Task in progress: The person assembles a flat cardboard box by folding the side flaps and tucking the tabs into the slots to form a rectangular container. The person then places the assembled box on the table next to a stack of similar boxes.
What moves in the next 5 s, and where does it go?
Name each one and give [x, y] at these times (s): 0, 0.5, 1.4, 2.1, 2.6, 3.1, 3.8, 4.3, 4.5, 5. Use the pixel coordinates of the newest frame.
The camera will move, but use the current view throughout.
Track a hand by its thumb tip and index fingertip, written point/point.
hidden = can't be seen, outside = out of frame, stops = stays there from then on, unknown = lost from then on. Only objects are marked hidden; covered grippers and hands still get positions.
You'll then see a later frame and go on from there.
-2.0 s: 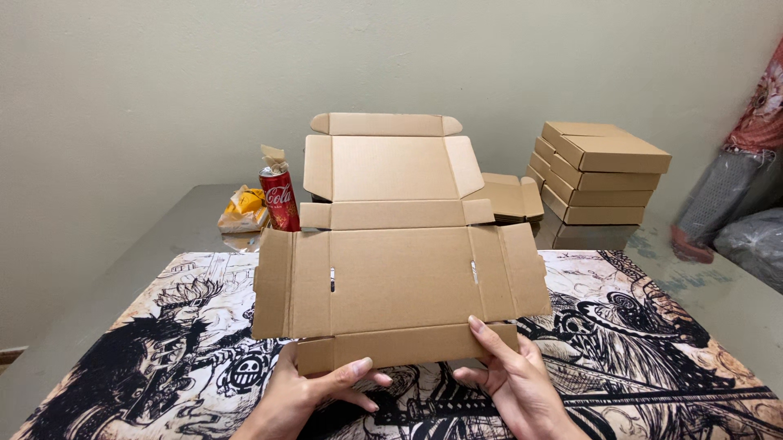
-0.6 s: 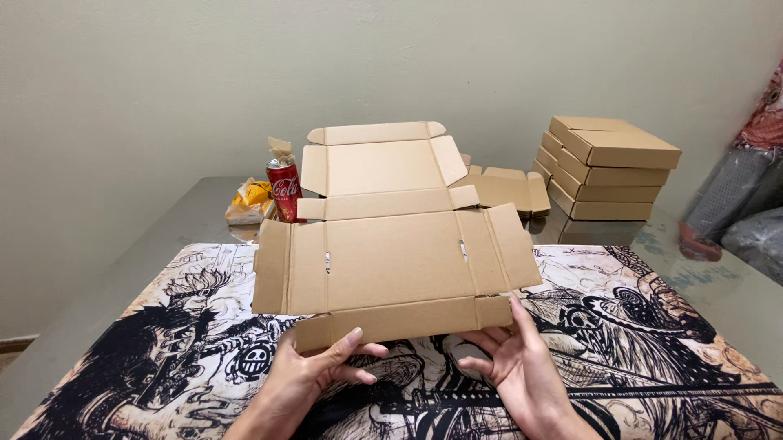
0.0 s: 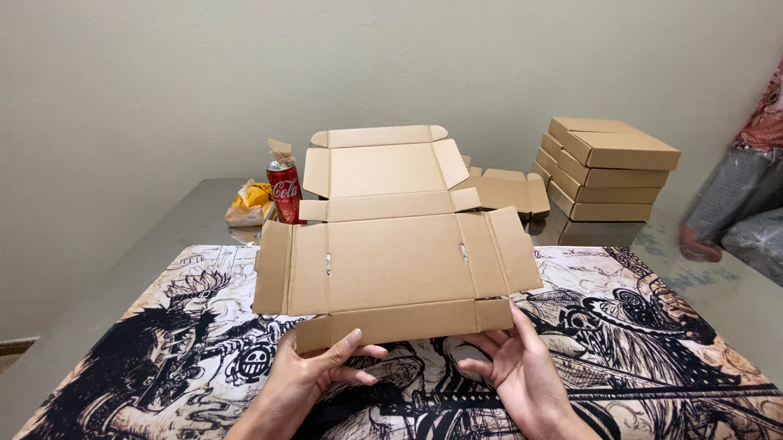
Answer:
left hand: [360, 342]/[360, 331] [360, 341]/[360, 328] [357, 341]/[360, 326] [359, 342]/[358, 325] [367, 350]/[354, 322] [357, 344]/[359, 318] [356, 338]/[377, 337] [347, 333]/[368, 322] [348, 333]/[355, 311] [354, 329]/[375, 329]
right hand: [512, 311]/[481, 303] [510, 312]/[480, 303] [508, 313]/[474, 304] [508, 314]/[476, 302] [480, 332]/[467, 317] [488, 330]/[483, 313] [483, 338]/[482, 310] [473, 337]/[472, 319] [479, 330]/[485, 304] [483, 324]/[479, 294]

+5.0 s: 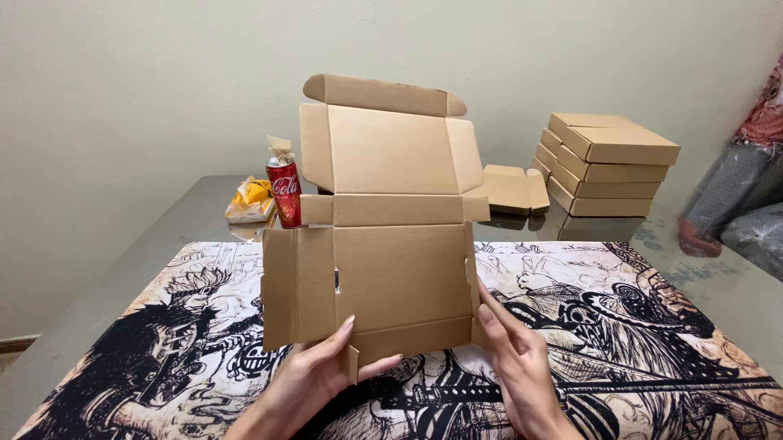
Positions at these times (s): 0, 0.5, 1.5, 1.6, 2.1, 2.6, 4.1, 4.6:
brown cardboard mailer box: [396, 235] [405, 240] [412, 241] [413, 241] [402, 242] [400, 240] [404, 248] [400, 252]
left hand: [354, 325]/[375, 324] [356, 331]/[391, 322] [359, 338]/[389, 326] [359, 339]/[387, 338] [352, 329]/[375, 312] [350, 327]/[367, 303] [336, 326]/[329, 291] [358, 333]/[331, 286]
right hand: [483, 319]/[478, 289] [488, 322]/[500, 294] [486, 323]/[483, 297] [486, 325]/[485, 297] [494, 311]/[494, 287] [500, 301]/[515, 289] [499, 307]/[487, 307] [489, 312]/[488, 285]

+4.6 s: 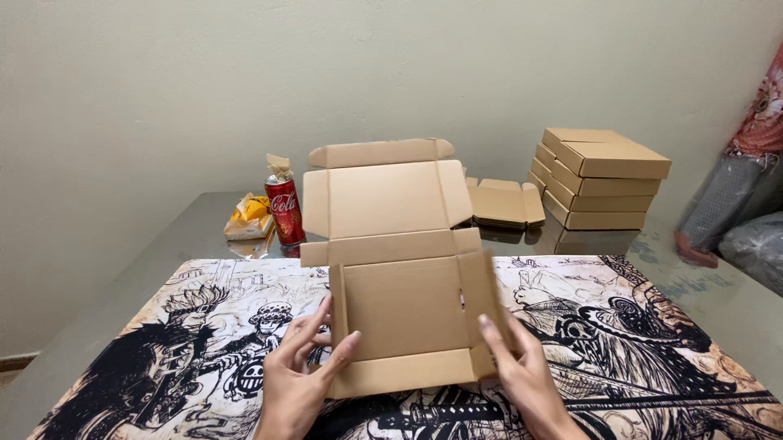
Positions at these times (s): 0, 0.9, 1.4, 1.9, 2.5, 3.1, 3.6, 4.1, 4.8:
brown cardboard mailer box: [396, 268] [406, 288] [411, 306] [415, 312] [412, 322] [409, 322] [410, 349] [410, 359] [417, 373]
left hand: [355, 350]/[328, 303] [340, 347]/[346, 328] [342, 342]/[351, 331] [345, 346]/[354, 328] [344, 351]/[335, 301] [341, 340]/[341, 303] [338, 339]/[343, 328] [341, 344]/[343, 329] [350, 354]/[359, 313]
right hand: [484, 328]/[484, 300] [490, 327]/[486, 318] [493, 327]/[501, 283] [493, 329]/[501, 291] [494, 346]/[475, 301] [488, 325]/[484, 285] [497, 324]/[493, 291] [487, 338]/[475, 310] [496, 318]/[478, 310]

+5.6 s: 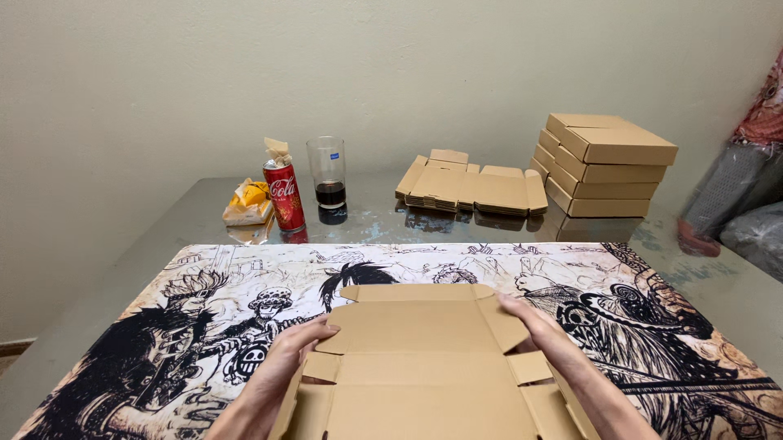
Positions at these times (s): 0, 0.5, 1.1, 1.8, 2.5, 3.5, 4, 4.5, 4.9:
brown cardboard mailer box: [423, 376] [428, 385] [433, 388] [437, 391] [447, 349] [445, 341] [452, 347] [406, 328] [430, 337]
left hand: [335, 337]/[339, 322] [338, 340]/[355, 301] [338, 348]/[362, 306] [339, 345]/[361, 324] [322, 330]/[314, 301] [371, 351]/[372, 368] [380, 370]/[390, 360] [333, 324]/[331, 318] [374, 365]/[381, 361]
right hand: [505, 304]/[492, 298] [504, 323]/[472, 297] [499, 319]/[480, 286] [496, 320]/[481, 303] [552, 288]/[537, 281] [437, 375]/[417, 350] [437, 372]/[420, 356] [446, 368]/[427, 345] [442, 366]/[422, 346]

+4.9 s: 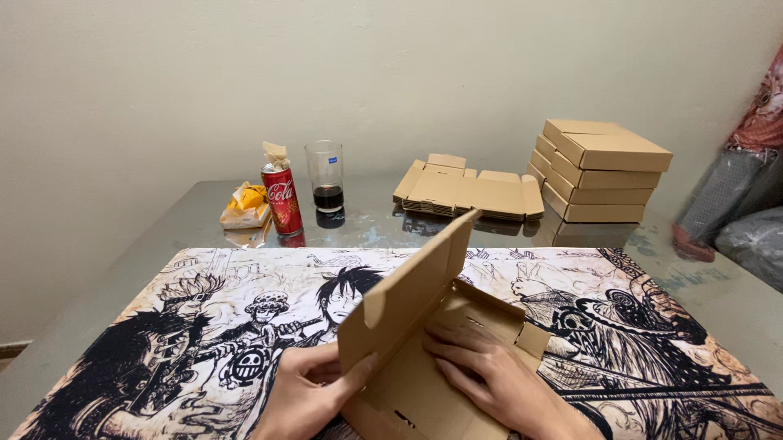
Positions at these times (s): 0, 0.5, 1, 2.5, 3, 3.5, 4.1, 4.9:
brown cardboard mailer box: [428, 342] [414, 334] [356, 287] [365, 272] [362, 259] [397, 270] [354, 292] [377, 268]
left hand: [373, 370]/[379, 366] [359, 348]/[352, 369] [308, 314]/[303, 305] [353, 337]/[329, 316] [342, 325]/[346, 326] [368, 342]/[371, 333] [379, 348]/[375, 398] [370, 337]/[369, 321]
right hand: [440, 371]/[421, 351] [447, 368]/[428, 347] [472, 325]/[499, 282] [435, 361]/[461, 290] [456, 342]/[464, 286] [444, 351]/[449, 306] [388, 403]/[401, 345] [412, 377]/[409, 332]

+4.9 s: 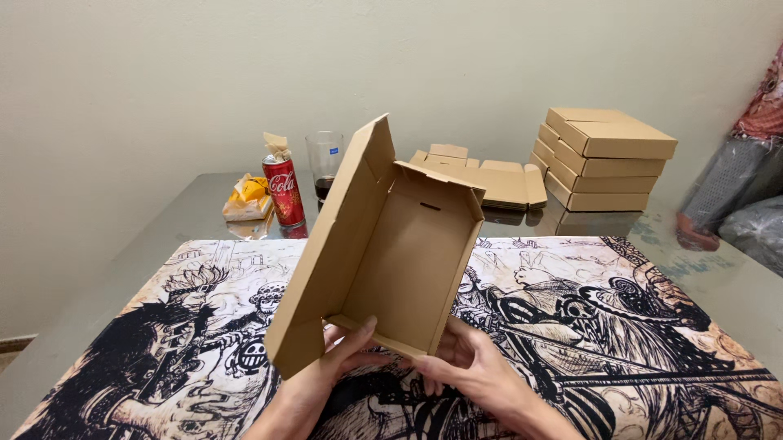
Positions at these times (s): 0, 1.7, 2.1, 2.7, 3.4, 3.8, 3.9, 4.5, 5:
brown cardboard mailer box: [379, 257] [410, 333] [406, 323] [391, 305] [395, 303] [390, 299] [393, 300] [394, 279] [424, 283]
right hand: [416, 364]/[412, 321] [497, 399]/[483, 391] [499, 353]/[460, 358] [455, 349]/[433, 293] [463, 350]/[443, 292] [455, 365]/[443, 289] [455, 358]/[442, 290] [446, 353]/[439, 287] [449, 341]/[446, 306]

